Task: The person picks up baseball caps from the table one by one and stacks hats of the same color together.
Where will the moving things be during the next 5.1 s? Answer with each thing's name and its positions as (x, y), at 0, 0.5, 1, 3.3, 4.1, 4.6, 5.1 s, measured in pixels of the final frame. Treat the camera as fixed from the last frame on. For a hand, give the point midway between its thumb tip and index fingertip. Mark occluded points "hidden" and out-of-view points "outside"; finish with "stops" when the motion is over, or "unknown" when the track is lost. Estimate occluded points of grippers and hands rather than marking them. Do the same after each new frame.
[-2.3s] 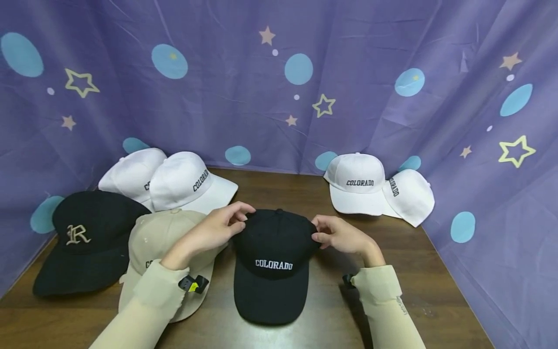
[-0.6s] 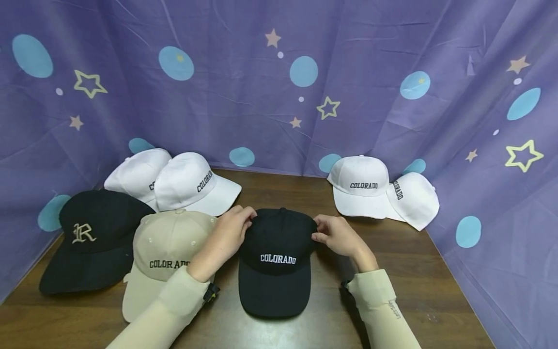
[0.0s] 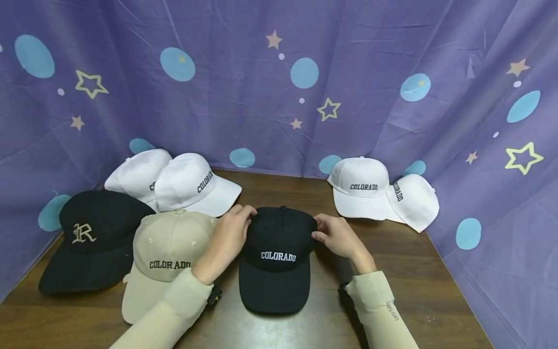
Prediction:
black cap with gold R: (92, 238) (92, 238) (92, 238) (89, 236) (118, 174) (190, 198) (249, 228)
left hand: (246, 216) (247, 214) (236, 199) (70, 181) (69, 120) (158, 143) (230, 180)
right hand: (305, 231) (307, 227) (310, 221) (316, 214) (316, 213) (316, 208) (312, 203)

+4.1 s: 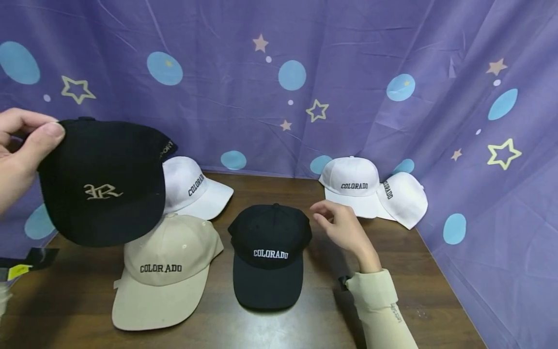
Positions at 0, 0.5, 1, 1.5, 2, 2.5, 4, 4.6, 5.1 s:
black cap with gold R: (105, 179) (178, 201) (238, 230) (261, 252) (264, 257) (268, 261) (269, 258) stops
left hand: (53, 127) (144, 148) (218, 182) (246, 204) (246, 214) (238, 226) (244, 220) stops
right hand: (306, 213) (306, 208) (302, 203) (291, 213) (291, 222) (292, 226) (298, 228) stops

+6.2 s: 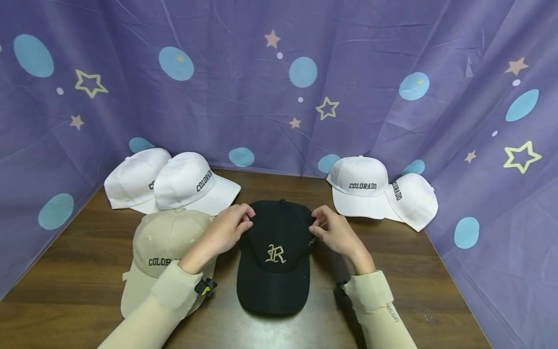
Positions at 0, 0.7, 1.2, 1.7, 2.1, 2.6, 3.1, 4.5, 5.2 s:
black cap with gold R: (276, 254) (278, 260) (302, 264) (340, 276) (367, 281) (385, 280) (396, 279) (391, 278) (391, 278)
left hand: (246, 219) (253, 224) (275, 228) (310, 237) (334, 243) (354, 242) (360, 244) (281, 193) (260, 188)
right hand: (305, 223) (311, 230) (334, 235) (369, 242) (393, 250) (413, 250) (421, 250) (376, 197) (377, 192)

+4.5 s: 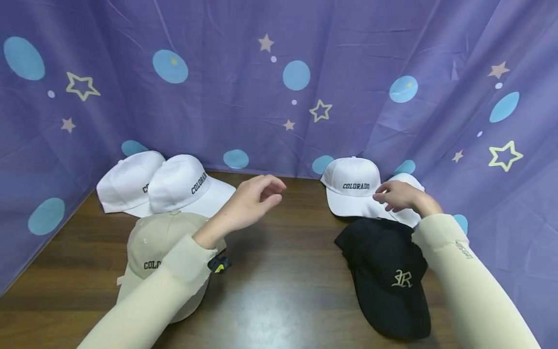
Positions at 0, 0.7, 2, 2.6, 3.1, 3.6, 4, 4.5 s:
white Colorado cap: (351, 186) (351, 186) (348, 157) (304, 174) (280, 205) (277, 243) (273, 249) (276, 252)
left hand: (277, 194) (255, 189) (252, 189) (238, 157) (234, 173) (247, 201) (245, 207) (247, 212)
right hand: (369, 196) (369, 192) (365, 167) (336, 197) (307, 226) (314, 201) (302, 210) (302, 216)

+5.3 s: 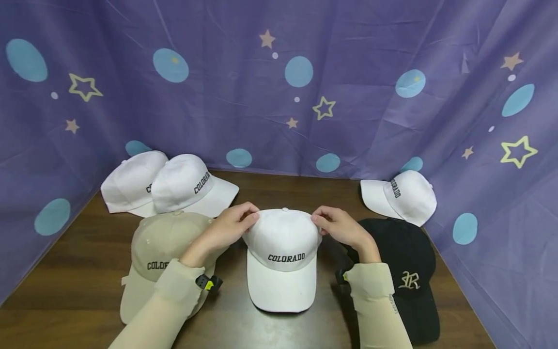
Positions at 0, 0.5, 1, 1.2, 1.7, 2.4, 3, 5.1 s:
left hand: (252, 217) (251, 218) (252, 213) (251, 213) (251, 210) (251, 211) (250, 210) (251, 205)

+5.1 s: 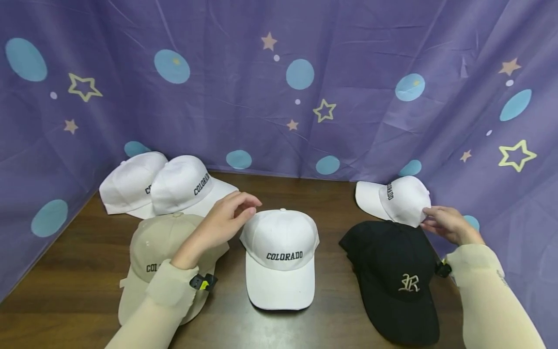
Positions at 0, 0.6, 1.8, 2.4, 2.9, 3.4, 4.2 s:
white Colorado cap: hidden (406, 188) (316, 202) (285, 243) (284, 254) (283, 267) (281, 268)
left hand: (252, 207) (251, 207) (241, 186) (245, 185) (247, 200) (250, 218) (250, 224)

